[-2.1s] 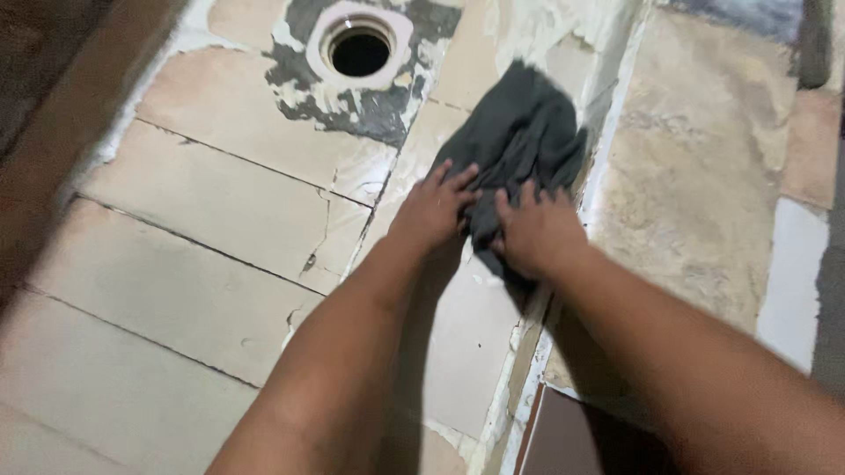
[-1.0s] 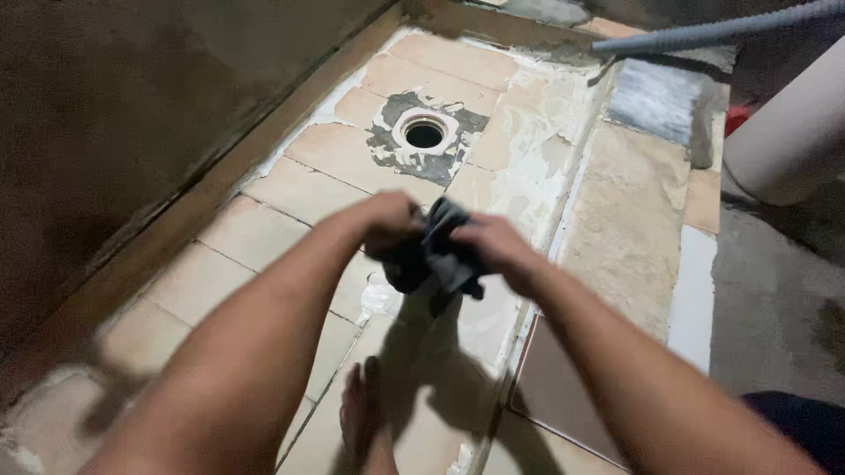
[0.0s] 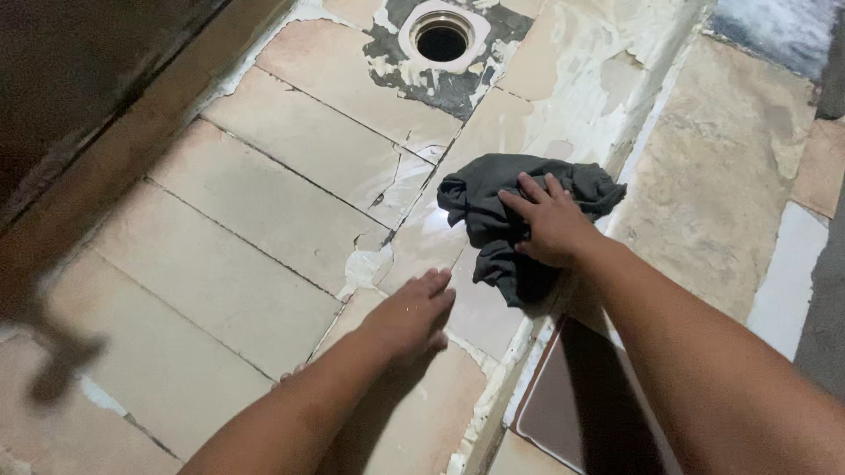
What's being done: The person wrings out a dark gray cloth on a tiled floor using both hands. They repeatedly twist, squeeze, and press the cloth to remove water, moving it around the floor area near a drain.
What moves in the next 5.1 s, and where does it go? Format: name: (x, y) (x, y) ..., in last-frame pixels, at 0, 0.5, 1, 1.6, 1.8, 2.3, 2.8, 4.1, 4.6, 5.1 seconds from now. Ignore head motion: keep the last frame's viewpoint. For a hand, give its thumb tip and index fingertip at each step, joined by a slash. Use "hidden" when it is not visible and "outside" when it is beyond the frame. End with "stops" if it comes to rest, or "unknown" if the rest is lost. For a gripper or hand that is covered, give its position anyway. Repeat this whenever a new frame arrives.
dark gray cloth: (522, 218) (524, 216) (524, 214) (521, 212) (520, 213) (518, 211) (523, 216) (448, 340) (424, 338) (354, 106)
small pale scrap of debris: hidden hidden hidden hidden (421, 290) (443, 34) hidden hidden hidden hidden
left hand: (439, 334)/(454, 294) (438, 337)/(438, 335) (441, 330)/(443, 326) (439, 316)/(442, 312) (441, 257)/(443, 249) (439, 23)/(438, 24) (499, 212)/(495, 169) (396, 321)/(412, 289) (344, 295)/(364, 268) (268, 210)/(296, 178)
right hand: (519, 251)/(502, 192) (522, 254)/(504, 197) (521, 252)/(502, 195) (519, 256)/(502, 189) (518, 262)/(503, 183) (525, 277)/(500, 186) (520, 264)/(499, 177) (436, 382)/(422, 304) (503, 264)/(475, 233) (502, 207)/(450, 175)

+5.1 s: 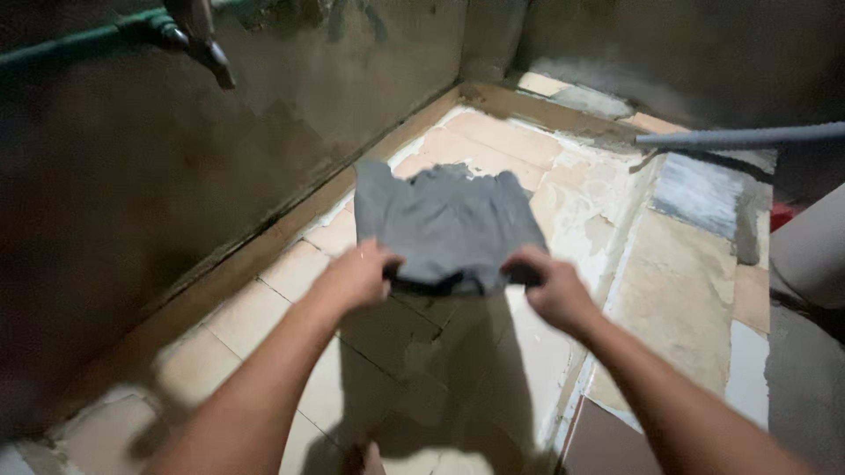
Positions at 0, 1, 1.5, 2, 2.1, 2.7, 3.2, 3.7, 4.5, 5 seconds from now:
dark gray cloth: (446, 231) (411, 258) (381, 254) (378, 315) (399, 320) (452, 340) (573, 355) (632, 378) (665, 261) (673, 245)
left hand: (384, 287)/(400, 271) (410, 279)/(395, 249) (373, 286)/(352, 255) (405, 358)/(371, 328) (433, 368)/(399, 333) (471, 419)/(470, 375) (622, 388)/(597, 363) (609, 441)/(616, 368) (700, 287)/(678, 243) (699, 264)/(682, 224)
right hand: (531, 292)/(499, 271) (417, 292)/(424, 266) (387, 306)/(386, 278) (429, 373)/(413, 349) (453, 379)/(440, 349) (506, 410)/(505, 400) (637, 345)/(629, 334) (622, 399)/(660, 373) (685, 264)/(704, 240) (688, 240)/(707, 224)

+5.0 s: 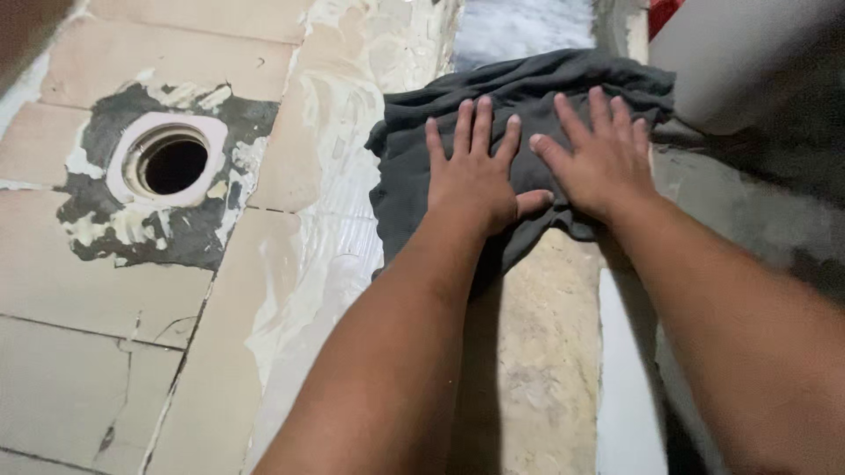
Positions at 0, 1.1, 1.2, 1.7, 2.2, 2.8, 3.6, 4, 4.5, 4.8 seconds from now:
dark gray cloth: (508, 158) (489, 441) (492, 445) outside (523, 375) (538, 264) (539, 277) outside outside outside
left hand: (549, 200)/(516, 116) outside outside outside/(487, 436) (557, 426)/(517, 294) (576, 255)/(541, 157) (569, 300)/(534, 203) outside/(496, 403) outside outside
right hand: (532, 142)/(562, 93) outside/(540, 460) outside (565, 447)/(627, 379) (570, 282)/(620, 220) (584, 160)/(634, 104) (572, 240)/(593, 183) (541, 433)/(571, 369) outside outside

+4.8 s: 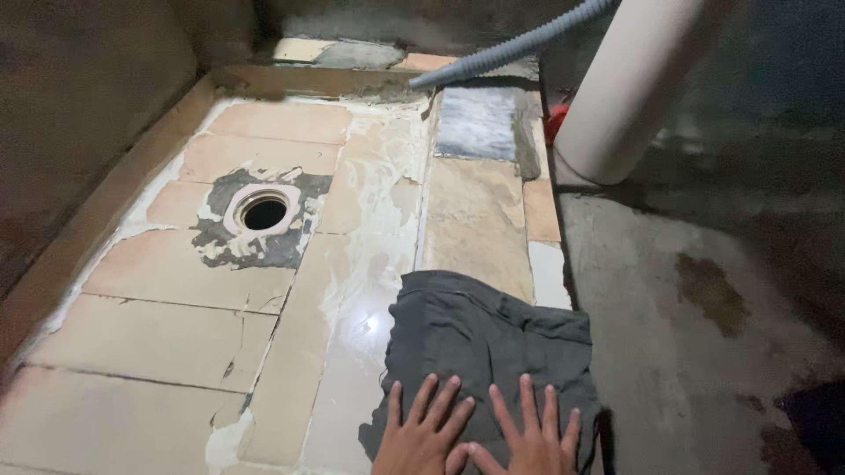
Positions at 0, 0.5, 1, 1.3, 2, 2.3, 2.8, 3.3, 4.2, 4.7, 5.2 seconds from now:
dark gray cloth: (486, 369) (486, 313) (477, 208) (475, 169) (477, 175) (473, 229) (461, 325) (463, 341) (464, 279) (467, 215) (469, 191)
left hand: (466, 447)/(466, 403) (475, 344)/(470, 312) (468, 206)/(460, 185) (468, 166)/(461, 148) (467, 187)/(456, 170) (460, 249)/(448, 224) (447, 359)/(434, 323) (446, 382)/(431, 340) (454, 281)/(439, 254) (455, 215)/(442, 196) (456, 186)/(443, 171)
right hand: (475, 447)/(498, 394) (483, 339)/(488, 299) (475, 202)/(478, 174) (475, 164)/(480, 140) (475, 184)/(487, 161) (469, 244)/(481, 215) (458, 345)/(474, 305) (445, 404)/(463, 339) (455, 284)/(458, 252) (457, 214)/(460, 192) (459, 188)/(462, 169)

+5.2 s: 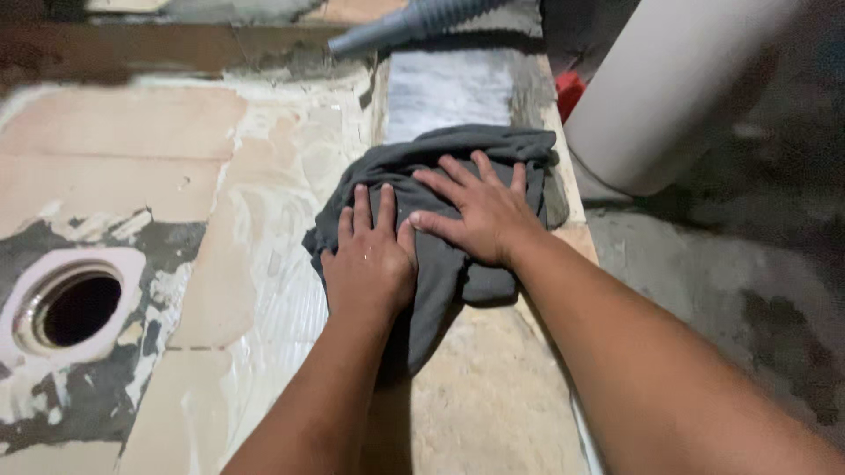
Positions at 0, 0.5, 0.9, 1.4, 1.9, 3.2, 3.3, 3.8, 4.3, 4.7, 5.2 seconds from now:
dark gray cloth: (433, 224) (438, 233) (441, 356) outside outside outside outside (458, 308) (454, 158) (456, 91) (446, 137)
left hand: (409, 221)/(385, 185) (409, 261)/(386, 219) (409, 405)/(386, 345) outside outside outside outside (472, 374)/(452, 311) (463, 205)/(445, 164) (464, 118)/(448, 92) (457, 194)/(443, 155)
right hand: (414, 225)/(420, 174) (416, 259)/(428, 203) (416, 413)/(438, 327) outside outside outside outside (470, 379)/(488, 306) (466, 203)/(482, 158) (470, 125)/(485, 92) (469, 180)/(481, 141)

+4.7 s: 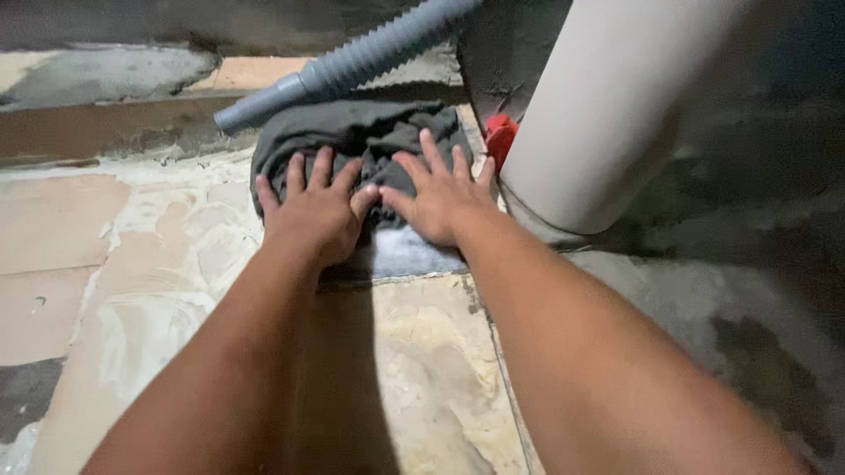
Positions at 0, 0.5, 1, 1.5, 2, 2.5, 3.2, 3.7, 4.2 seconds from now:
dark gray cloth: (363, 161) (355, 219) outside outside outside outside (340, 351) (334, 376) outside
left hand: (375, 193)/(357, 161) (375, 284)/(357, 236) outside outside outside outside (377, 379)/(336, 315) (365, 419)/(322, 355) outside
right hand: (383, 199)/(400, 155) (386, 267)/(399, 214) outside outside outside outside (348, 346)/(342, 276) (343, 377)/(341, 309) outside

